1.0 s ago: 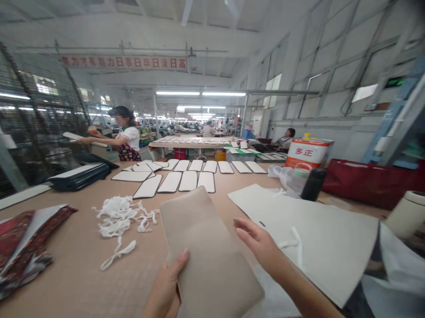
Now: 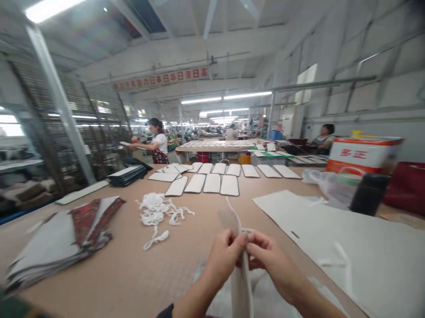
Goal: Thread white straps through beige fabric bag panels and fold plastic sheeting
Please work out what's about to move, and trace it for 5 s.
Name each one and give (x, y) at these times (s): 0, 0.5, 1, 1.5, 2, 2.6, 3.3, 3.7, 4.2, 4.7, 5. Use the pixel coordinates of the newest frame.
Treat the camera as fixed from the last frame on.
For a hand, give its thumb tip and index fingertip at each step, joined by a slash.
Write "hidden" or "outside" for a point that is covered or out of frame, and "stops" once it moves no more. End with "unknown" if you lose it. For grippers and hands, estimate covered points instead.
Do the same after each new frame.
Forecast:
beige fabric bag panel: (239, 265) (238, 265) (238, 259) (235, 233) (230, 234) (240, 234) (246, 241) (251, 246) (254, 254) (251, 261) (252, 257)
left hand: (246, 234)/(239, 247) (237, 231)/(231, 240) (231, 219)/(227, 228) (220, 212)/(215, 223) (229, 213)/(225, 223) (228, 225)/(230, 217) (218, 232)/(225, 223) (224, 229)/(229, 238) (232, 220)/(224, 232) (228, 222)/(232, 221) (217, 236)/(225, 228)
right hand: (240, 242)/(241, 249) (243, 235)/(247, 239) (247, 224)/(239, 210) (264, 234)/(256, 234) (245, 227)/(237, 220) (256, 215)/(246, 214) (260, 213)/(256, 217) (255, 218)/(251, 222) (255, 250)/(245, 252) (261, 224)/(253, 226) (264, 219)/(259, 222)

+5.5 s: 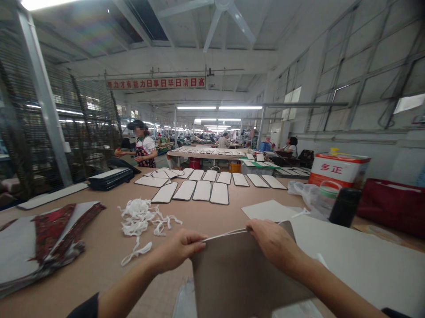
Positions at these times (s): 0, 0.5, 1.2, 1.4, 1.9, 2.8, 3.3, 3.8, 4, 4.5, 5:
beige fabric bag panel: (244, 273) (242, 269) (241, 272) (242, 279) (234, 279) (233, 278) (246, 283) (250, 284) (251, 286) (254, 288) (253, 284)
left hand: (209, 247)/(217, 245) (208, 246)/(215, 244) (228, 246)/(229, 256) (227, 251)/(226, 261) (227, 249)/(225, 256) (216, 247)/(208, 259) (226, 253)/(232, 258) (243, 251)/(249, 252) (249, 250)/(254, 252) (250, 247)/(252, 256) (246, 251)/(246, 263)
right hand: (256, 230)/(252, 236) (256, 228)/(251, 234) (248, 235)/(244, 240) (247, 238)/(243, 243) (249, 260)/(237, 248) (266, 236)/(259, 227) (266, 232)/(265, 232) (264, 233)/(263, 232) (262, 235)/(262, 235) (260, 244)/(251, 239) (256, 250)/(246, 246)

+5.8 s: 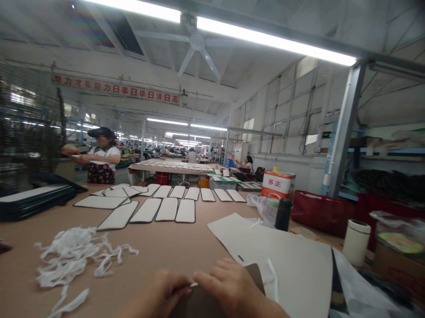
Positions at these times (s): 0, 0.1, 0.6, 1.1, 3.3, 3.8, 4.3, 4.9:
beige fabric bag panel: (209, 305) (212, 303) (226, 315) outside hidden hidden hidden hidden
white strap: hidden hidden hidden hidden (125, 253) (125, 253) (154, 259) (185, 282)
left hand: (187, 289)/(189, 302) (180, 292)/(180, 303) (179, 300)/(177, 307) (185, 286)/(185, 295) outside (127, 301)/(127, 280) (163, 271)/(169, 261) (165, 296)/(167, 302)
right hand: (207, 289)/(196, 279) (218, 287)/(205, 275) (251, 287)/(234, 274) (253, 286)/(241, 267) outside unknown

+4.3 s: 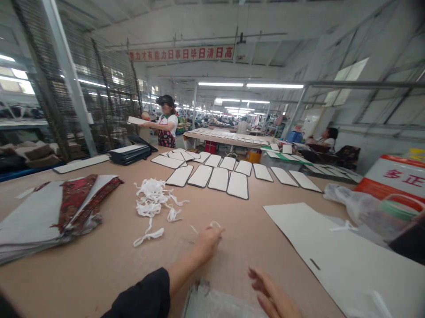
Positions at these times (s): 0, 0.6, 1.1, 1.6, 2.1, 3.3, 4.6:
white strap: (211, 226) (250, 273) (247, 301) (253, 309) (250, 309) outside (263, 313)
left hand: (218, 237)/(223, 230) (224, 269)/(226, 274) (212, 281)/(212, 279) (209, 284)/(210, 288) (207, 275)/(205, 279) (219, 312)/(215, 315) (206, 287)/(201, 293)
right hand: (257, 290)/(247, 273) (274, 279)/(265, 275) (286, 316)/outside outside outside outside outside

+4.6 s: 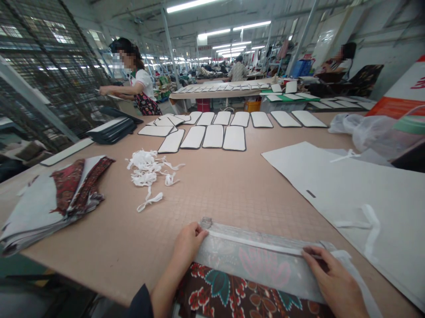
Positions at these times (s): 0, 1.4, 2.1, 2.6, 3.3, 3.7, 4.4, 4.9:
white strap: (255, 243) (255, 240) (253, 240) (259, 239) (261, 240) (256, 239) (265, 242) (263, 241)
left hand: (205, 232)/(202, 237) (216, 243)/(232, 234) (277, 263)/(279, 257) (282, 259)/(288, 247) (293, 262)/(301, 253) (276, 260)/(279, 252) (208, 238)/(218, 231) (327, 261)/(326, 253)
right hand: (305, 254)/(306, 253) (310, 255)/(306, 255) (320, 256)/(312, 251) (347, 260)/(332, 247) (364, 267)/(348, 252) (339, 283)/(316, 263) (359, 273)/(341, 252) (369, 274)/(348, 250)

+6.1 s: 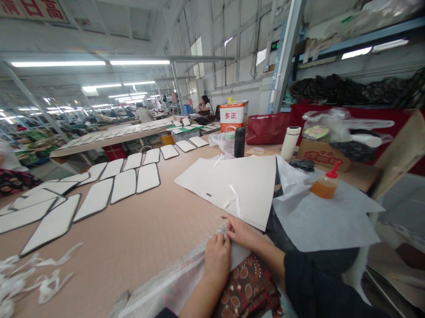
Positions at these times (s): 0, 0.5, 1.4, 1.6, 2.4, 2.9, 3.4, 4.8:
white strap: (186, 268) (181, 272) (179, 272) (178, 277) (180, 274) (181, 282) (179, 287) (180, 288)
brown floral fabric piece with gray backing: (206, 292) (201, 294) (200, 299) (198, 303) (190, 316) outside outside outside
left hand: (226, 245)/(229, 239) (227, 245)/(228, 239) (220, 255)/(223, 249) (205, 268)/(206, 264) (164, 289)/(169, 292) (143, 313)/(146, 315) outside outside
right hand: (230, 231)/(221, 218) (231, 233)/(222, 216) (237, 249)/(221, 244) (239, 250)/(222, 243) (190, 272)/(182, 272) (214, 266)/(204, 271) (163, 310)/(156, 317) outside

